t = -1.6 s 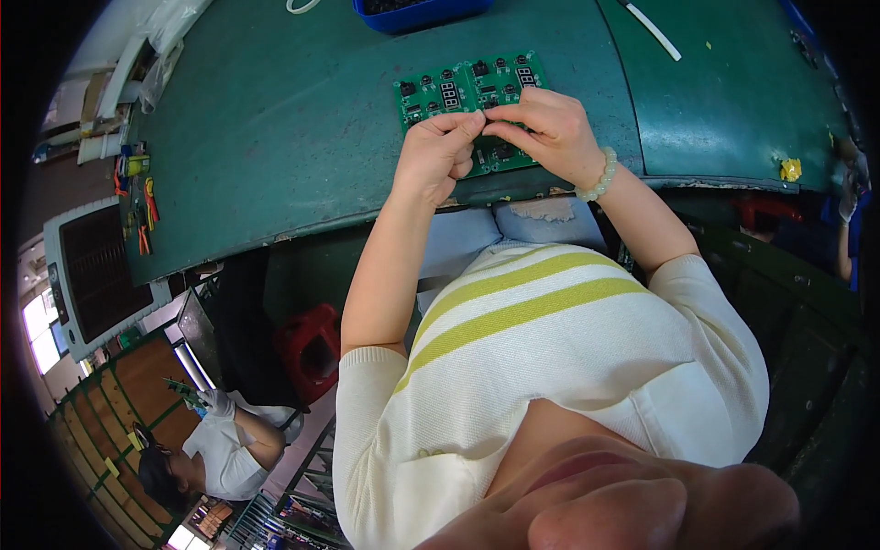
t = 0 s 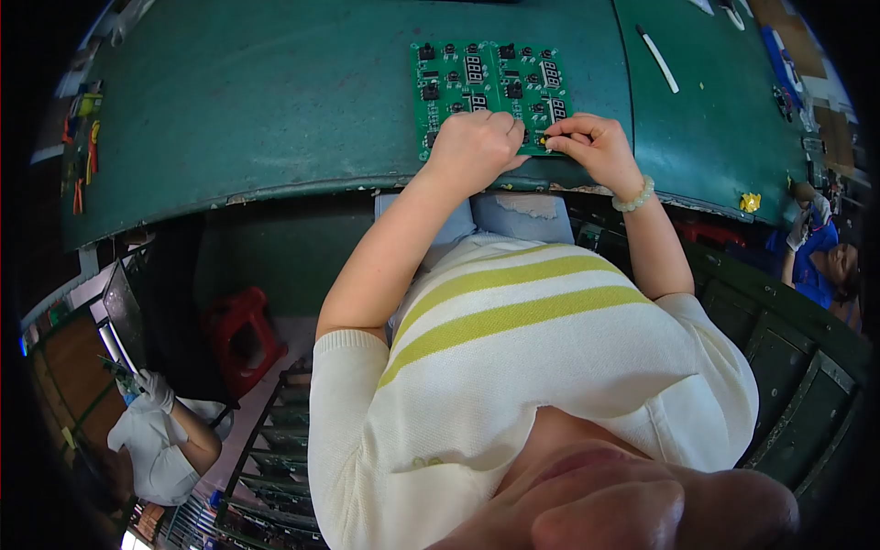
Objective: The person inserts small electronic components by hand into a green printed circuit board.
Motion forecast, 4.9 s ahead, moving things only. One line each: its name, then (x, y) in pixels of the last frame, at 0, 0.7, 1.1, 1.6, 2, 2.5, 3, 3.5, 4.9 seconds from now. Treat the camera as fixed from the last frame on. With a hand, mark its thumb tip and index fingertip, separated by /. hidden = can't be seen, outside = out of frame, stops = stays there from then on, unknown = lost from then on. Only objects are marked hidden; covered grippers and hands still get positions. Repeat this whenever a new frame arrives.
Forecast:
left hand: (518, 160)/(517, 134) (516, 159)/(517, 134) (513, 159)/(519, 133) (513, 156)/(516, 134) (511, 122)/(499, 114) (376, 54)/(393, 55) (378, 59)/(388, 62) (401, 61)/(405, 57) (392, 46)/(396, 42)
right hand: (553, 145)/(554, 135) (556, 144)/(551, 135) (555, 140)/(550, 134) (552, 144)/(546, 126) (576, 44)/(566, 42) (565, 56)/(552, 57) (544, 51)/(541, 50) (542, 56)/(537, 53) (573, 34)/(555, 23)

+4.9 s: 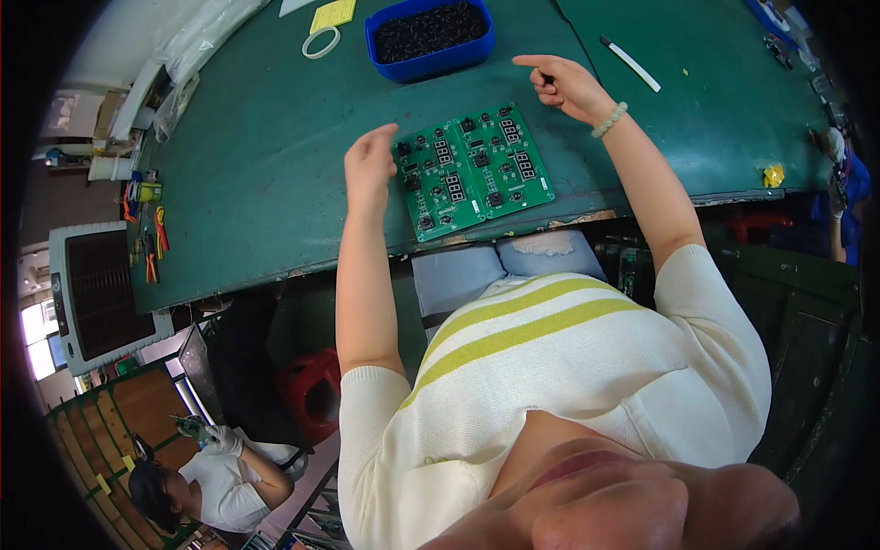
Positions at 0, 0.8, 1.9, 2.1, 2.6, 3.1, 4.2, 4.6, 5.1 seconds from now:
left hand: (389, 135)/(394, 129) (385, 144)/(392, 146) (429, 147)/(420, 140) (431, 147)/(424, 137) (432, 148)/(432, 140) (432, 143)/(431, 137) (374, 129)/(386, 130) (407, 134)/(412, 137) (401, 140)/(410, 137)
right hand: (536, 75)/(520, 71) (498, 112)/(501, 110) (504, 91)/(491, 90) (503, 92)/(492, 95) (504, 107)/(492, 106) (498, 129)/(493, 124) (479, 86)/(471, 88) (457, 93)/(454, 98) (454, 89)/(449, 91)

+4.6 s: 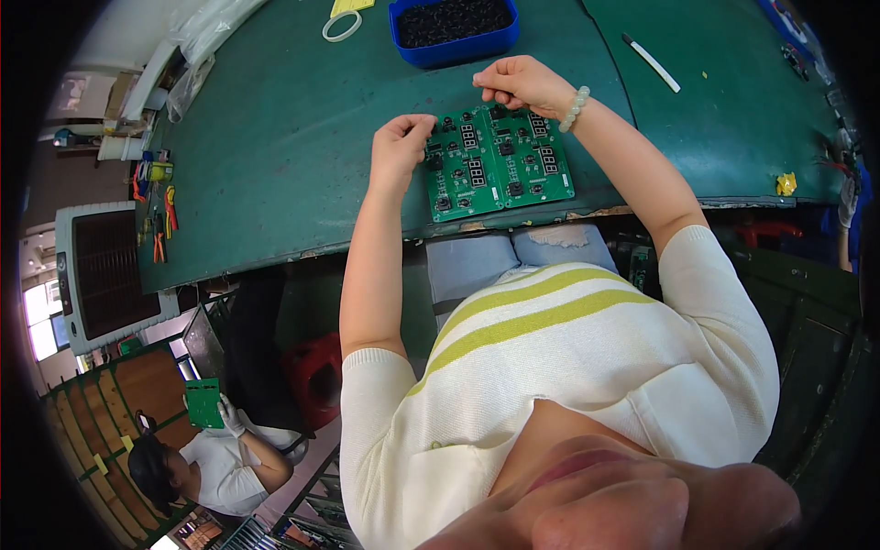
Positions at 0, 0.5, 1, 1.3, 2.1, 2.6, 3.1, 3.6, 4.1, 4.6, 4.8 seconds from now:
left hand: (429, 120)/(433, 122) (423, 125)/(432, 122) (438, 141)/(444, 130) (408, 125)/(417, 124) (445, 146)/(443, 148) (454, 156)/(449, 155) (452, 156)/(447, 155) (416, 126)/(430, 124) (429, 135)/(434, 132) (442, 145)/(444, 138) (448, 151)/(447, 150)
right hand: (481, 81)/(477, 86) (478, 77)/(472, 79) (469, 73)/(467, 78) (471, 75)/(468, 79) (475, 115)/(477, 109) (496, 48)/(484, 52) (484, 70)/(480, 70) (509, 106)/(509, 102) (515, 111)/(516, 109) (533, 136)/(534, 134) (533, 138)/(535, 136)

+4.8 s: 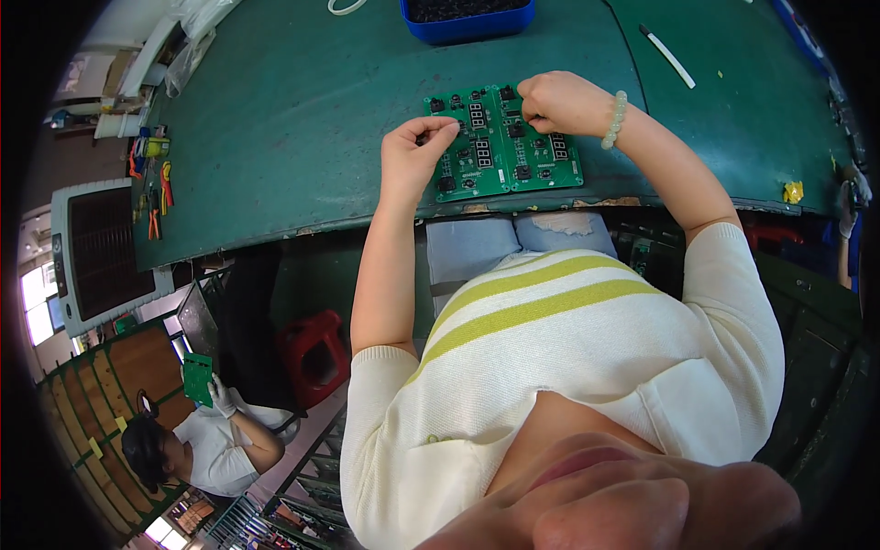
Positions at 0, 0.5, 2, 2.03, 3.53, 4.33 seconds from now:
left hand: (455, 130)/(454, 129) (466, 134)/(459, 134) (475, 113)/(478, 112) (480, 114)/(480, 113) (482, 131)/(483, 128) (477, 100)/(477, 97)
right hand: (544, 122)/(546, 120) (537, 90)/(514, 85) (567, 124)/(567, 121) (566, 124)/(567, 121) (564, 114)/(569, 108) (564, 113)/(564, 112)

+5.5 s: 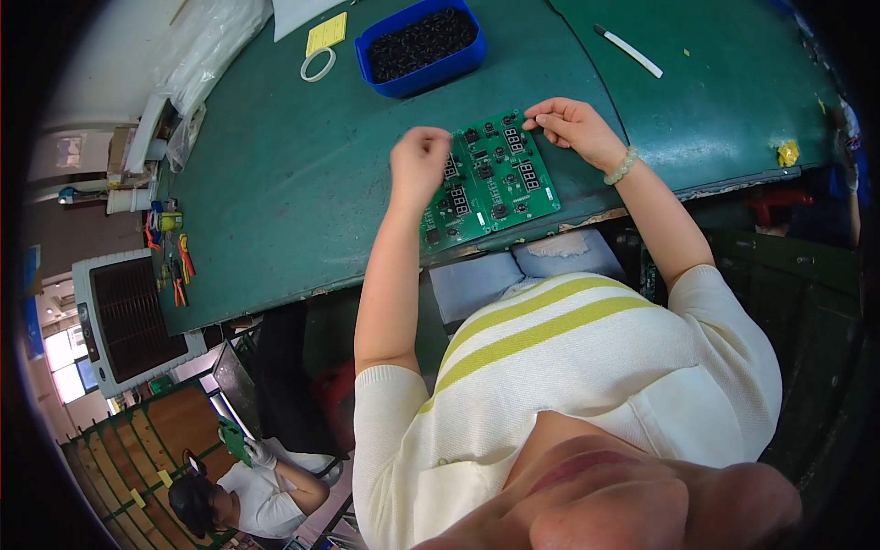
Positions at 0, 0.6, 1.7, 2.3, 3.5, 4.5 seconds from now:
left hand: (438, 140)/(446, 140) (423, 132)/(445, 139) (443, 156)/(444, 154) (449, 149)/(444, 147) (457, 167)/(451, 167) (450, 170)/(443, 172)
right hand: (542, 116)/(531, 118) (528, 133)/(528, 130) (516, 138)/(512, 138) (554, 84)/(537, 83) (553, 78)/(539, 84) (533, 115)/(521, 110)

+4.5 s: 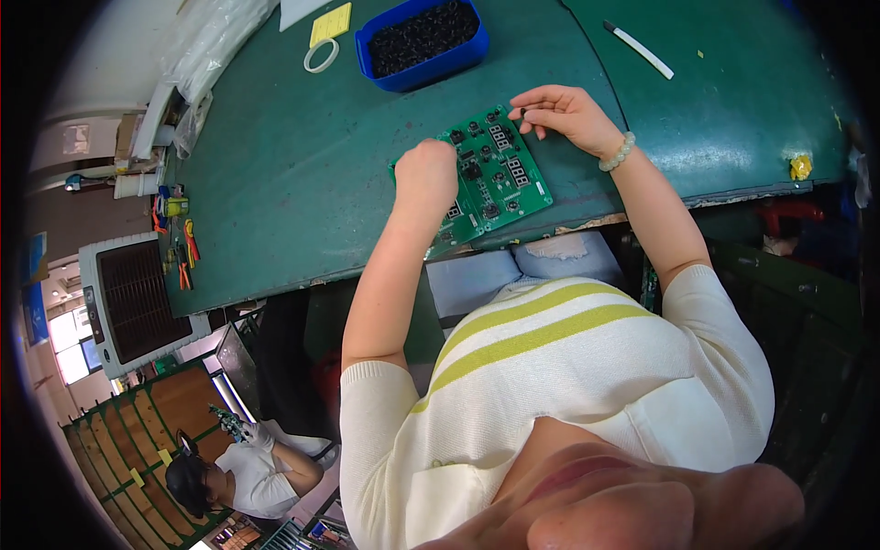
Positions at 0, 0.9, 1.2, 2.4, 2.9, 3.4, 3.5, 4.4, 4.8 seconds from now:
green printed circuit board: (472, 181) (472, 181) (472, 181) (465, 179) (466, 181) (468, 174) (467, 177) (464, 163) (464, 163)
handful of small black components: hidden hidden hidden hidden hidden hidden hidden (407, 69) (449, 108)
left hand: (446, 166)/(440, 167) (397, 174)/(404, 165) (405, 197)/(412, 191) (429, 220)/(426, 210) (440, 218)/(432, 213) (442, 218)/(434, 218) (452, 224)/(435, 216) (377, 106)/(394, 99) (405, 125)/(402, 114)
right hand: (531, 112)/(520, 107) (497, 149)/(501, 144) (505, 146)/(506, 140) (514, 172)/(516, 167) (515, 170)/(516, 166) (422, 38)/(420, 29) (424, 51)/(422, 42) (398, 51)/(397, 56) (439, 84)/(439, 98)

